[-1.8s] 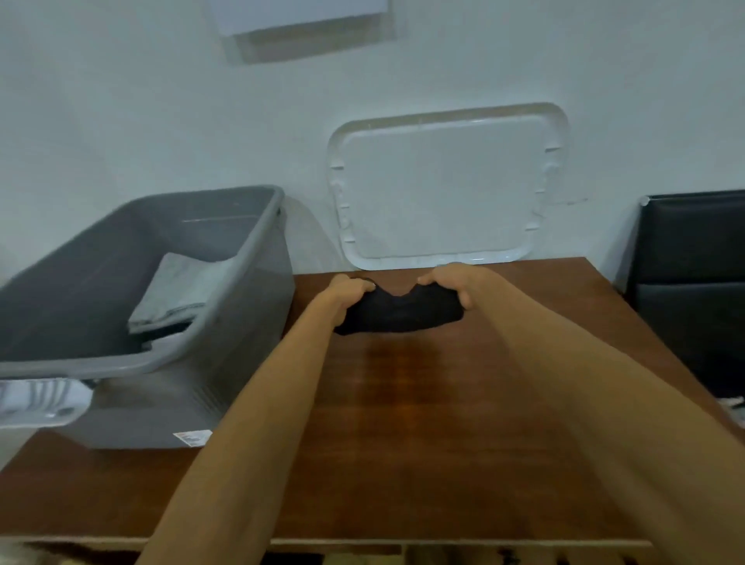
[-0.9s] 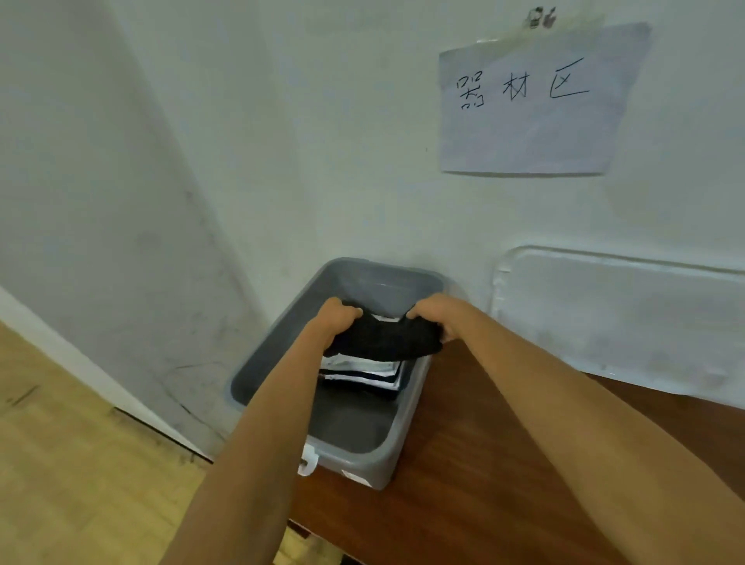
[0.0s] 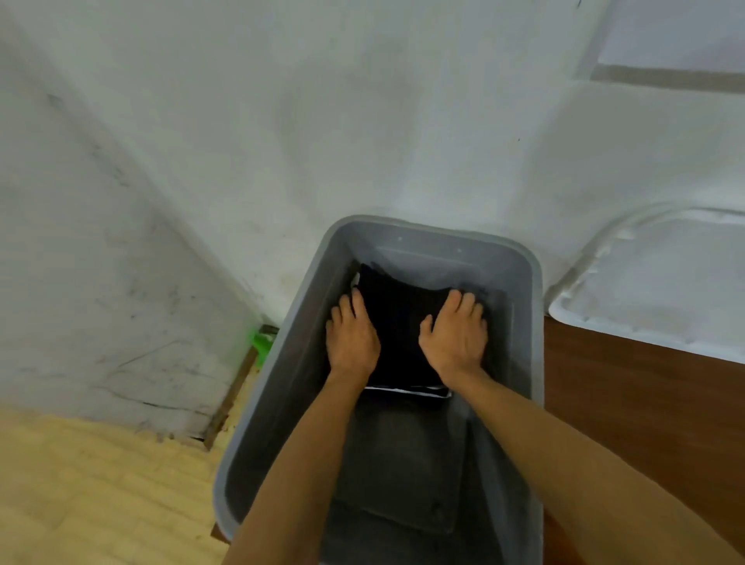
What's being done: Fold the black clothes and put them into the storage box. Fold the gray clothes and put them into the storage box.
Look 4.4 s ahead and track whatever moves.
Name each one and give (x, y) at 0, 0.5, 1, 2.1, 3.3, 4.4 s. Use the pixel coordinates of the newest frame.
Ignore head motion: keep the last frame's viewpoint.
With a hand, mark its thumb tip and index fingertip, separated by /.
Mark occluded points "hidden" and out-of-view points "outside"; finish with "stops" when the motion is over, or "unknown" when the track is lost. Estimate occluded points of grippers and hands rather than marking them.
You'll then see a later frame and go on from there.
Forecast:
black folded garment: (402, 328) (397, 318) (396, 317) (451, 402) hidden hidden
left hand: (368, 327)/(353, 295) (389, 315)/(376, 286) (387, 313)/(375, 284) (564, 383)/(555, 379) outside/(504, 552) outside
right hand: (429, 324)/(450, 305) (402, 332)/(419, 304) (401, 331)/(416, 304) (585, 393)/(569, 366) (521, 564)/(522, 530) outside

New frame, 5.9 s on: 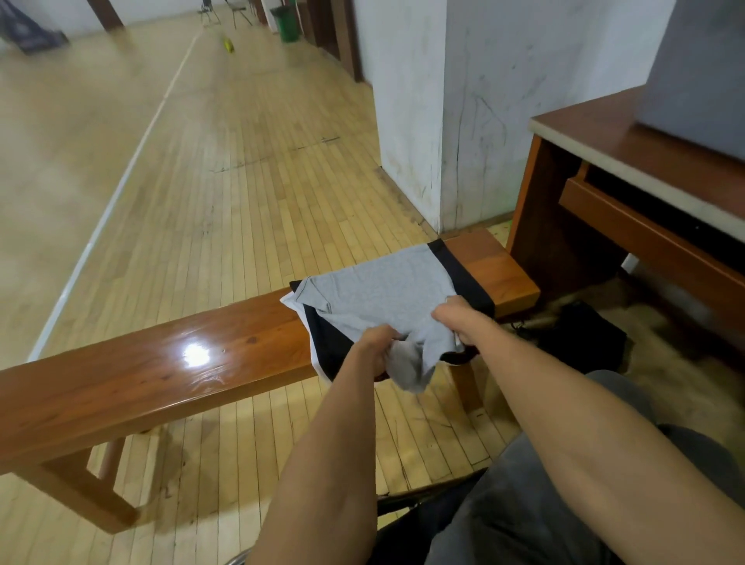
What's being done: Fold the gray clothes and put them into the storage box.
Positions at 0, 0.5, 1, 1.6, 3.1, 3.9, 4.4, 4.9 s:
light gray tank top: (382, 309) (424, 214) (520, 149) outside outside outside outside outside
left hand: (400, 342)/(399, 348) (405, 208)/(397, 213) (482, 101)/(480, 113) outside outside outside outside outside
right hand: (435, 313)/(439, 309) (459, 178)/(466, 181) (624, 70)/(640, 72) outside unknown

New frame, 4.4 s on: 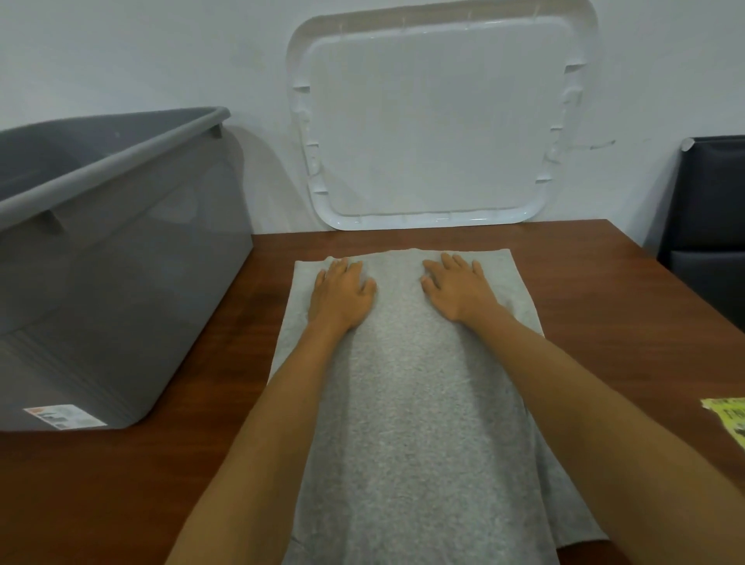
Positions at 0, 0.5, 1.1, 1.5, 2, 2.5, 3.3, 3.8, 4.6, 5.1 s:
light gray tank top: (413, 408) (418, 420) (412, 437) (420, 449) (424, 464) outside outside outside (453, 556) (442, 458)
left hand: (370, 278)/(360, 268) (373, 314)/(364, 295) (347, 421)/(327, 378) (340, 436)/(320, 386) (336, 442)/(330, 457) outside outside outside (309, 526)/(309, 488) (328, 402)/(331, 380)
right hand: (425, 276)/(428, 260) (439, 301)/(452, 291) (477, 380)/(499, 347) (522, 413)/(521, 365) (535, 418)/(534, 393) outside outside outside (591, 523)/(591, 465) (549, 391)/(543, 379)

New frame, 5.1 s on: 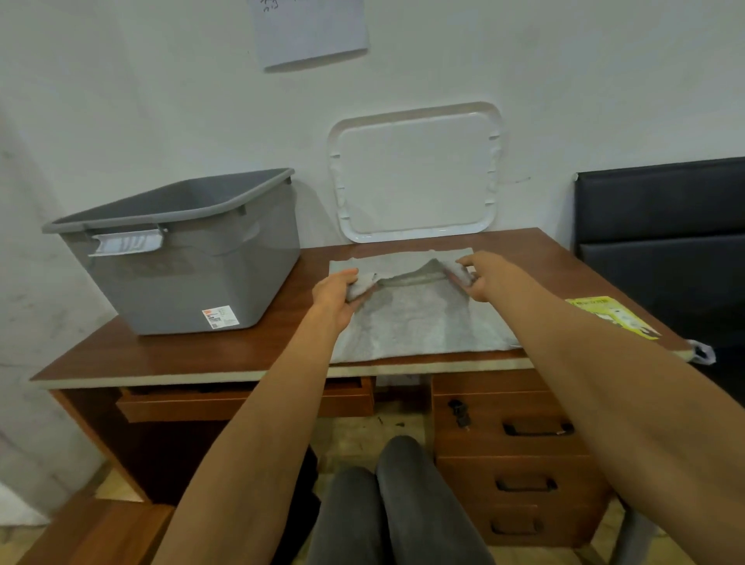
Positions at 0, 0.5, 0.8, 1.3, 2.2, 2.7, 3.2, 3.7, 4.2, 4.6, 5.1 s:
light gray tank top: (413, 308) (409, 307) (406, 307) (410, 306) (407, 305) (404, 299) (403, 301) (407, 283) (406, 272) (403, 268) (405, 277)
left hand: (360, 280)/(361, 276) (362, 284)/(359, 282) (366, 268)/(367, 264) (393, 300)/(389, 290) (351, 322)/(321, 347) (352, 321)/(345, 317) (349, 347)/(348, 340) (341, 276)/(342, 277) (341, 250)/(340, 250) (343, 243)/(343, 245) (345, 250)/(342, 254)
right hand: (456, 268)/(457, 269) (443, 256)/(446, 269) (450, 269)/(454, 266) (431, 293)/(437, 282) (467, 325)/(493, 313) (471, 296)/(477, 303) (471, 320)/(482, 321) (472, 264)/(473, 271) (460, 236)/(457, 241) (451, 233)/(447, 236) (455, 246)/(456, 249)

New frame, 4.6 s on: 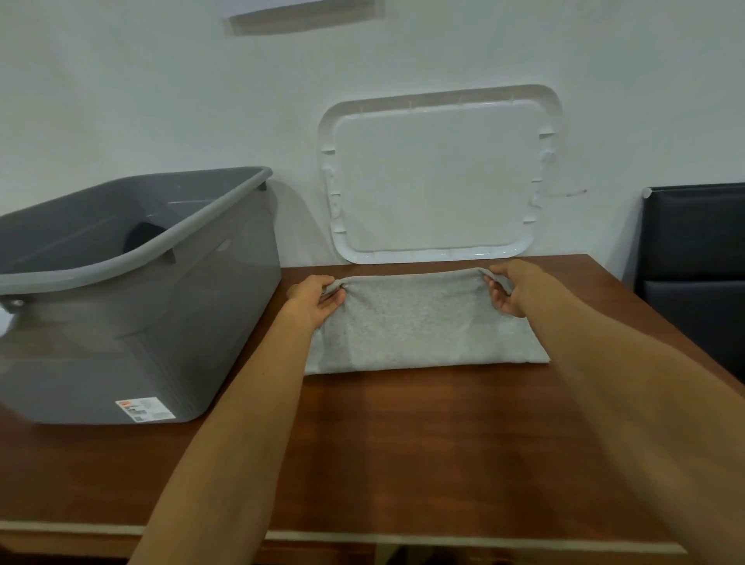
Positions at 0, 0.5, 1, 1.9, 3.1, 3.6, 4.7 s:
light gray tank top: (419, 322) (419, 323) (420, 324) (429, 371) (445, 401) (446, 409) (503, 400)
left hand: (336, 282)/(336, 282) (339, 284)/(335, 286) (400, 303)/(394, 291) (403, 349)/(389, 326) (318, 366)/(304, 362) (393, 306)/(392, 307) (503, 356)/(507, 342)
right hand: (488, 274)/(483, 279) (488, 284)/(489, 288) (411, 303)/(418, 286) (416, 349)/(421, 323) (336, 441)/(332, 440) (441, 403)/(421, 375) (566, 373)/(562, 363)

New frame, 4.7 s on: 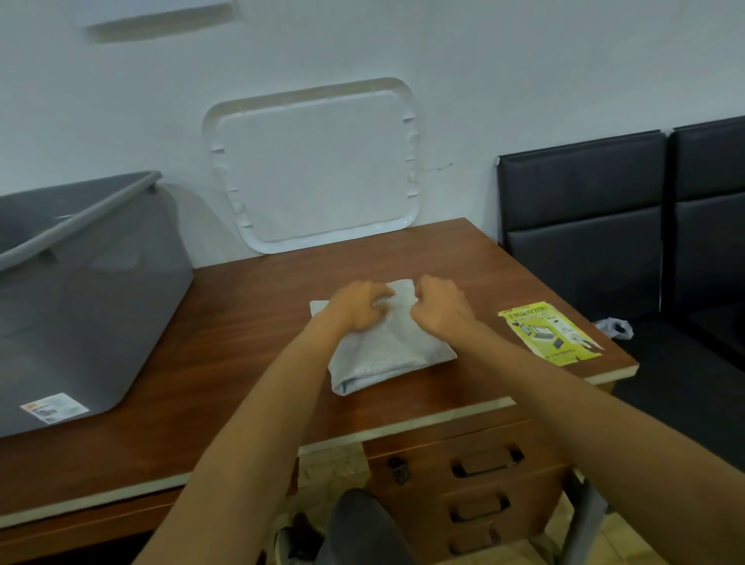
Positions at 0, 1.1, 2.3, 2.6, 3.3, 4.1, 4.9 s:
light gray tank top: (387, 338) (341, 333) (335, 324) (314, 281) (188, 128) (39, 213) (60, 260)
left hand: (385, 304)/(391, 294) (332, 312)/(320, 297) (301, 300)/(283, 305) (281, 263)/(266, 269) (148, 107)/(142, 123) outside (51, 262)/(48, 250)
right hand: (422, 303)/(422, 298) (346, 311)/(354, 293) (347, 297)/(360, 292) (319, 249)/(339, 252) (206, 90)/(216, 96) (57, 188)/(101, 203) (59, 260)/(93, 247)

